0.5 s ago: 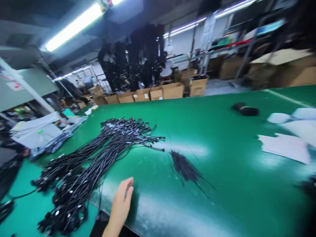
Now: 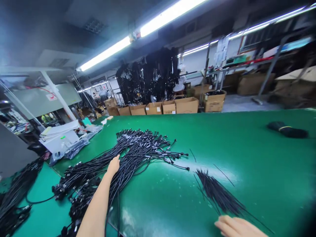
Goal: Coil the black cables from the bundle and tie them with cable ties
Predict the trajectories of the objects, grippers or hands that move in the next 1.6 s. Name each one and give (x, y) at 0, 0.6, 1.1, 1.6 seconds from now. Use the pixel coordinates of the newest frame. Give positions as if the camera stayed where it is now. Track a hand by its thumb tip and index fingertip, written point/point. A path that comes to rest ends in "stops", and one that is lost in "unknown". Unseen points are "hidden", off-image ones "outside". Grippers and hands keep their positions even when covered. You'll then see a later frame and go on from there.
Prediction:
black cable with connectors: hidden (123, 176) (150, 177) outside
left hand: (122, 160)/(121, 157) (117, 177)/(121, 180) (91, 190)/(91, 196) outside/(190, 236)

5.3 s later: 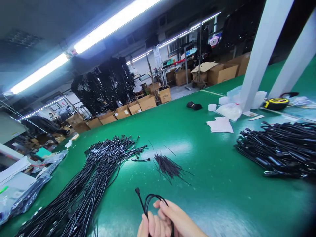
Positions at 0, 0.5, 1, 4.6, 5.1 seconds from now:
black cable with connectors: (156, 209) (158, 217) (169, 232) hidden hidden
right hand: (161, 197)/(156, 205) (164, 203)/(155, 206) (151, 203)/(157, 210) unknown

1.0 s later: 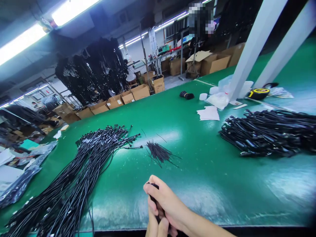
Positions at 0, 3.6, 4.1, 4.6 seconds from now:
black cable with connectors: (159, 206) hidden hidden (146, 204)

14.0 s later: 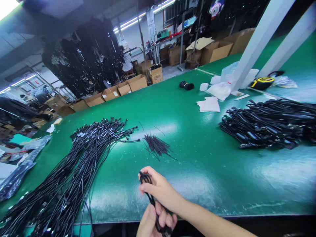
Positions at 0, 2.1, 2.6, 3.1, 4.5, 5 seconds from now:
black cable with connectors: (154, 203) (161, 196) (151, 190) (143, 185) (157, 188) (152, 193)
right hand: (143, 187)/(144, 180) (147, 184)/(160, 192) (160, 133)/(161, 134) (160, 171)/(159, 174) unknown

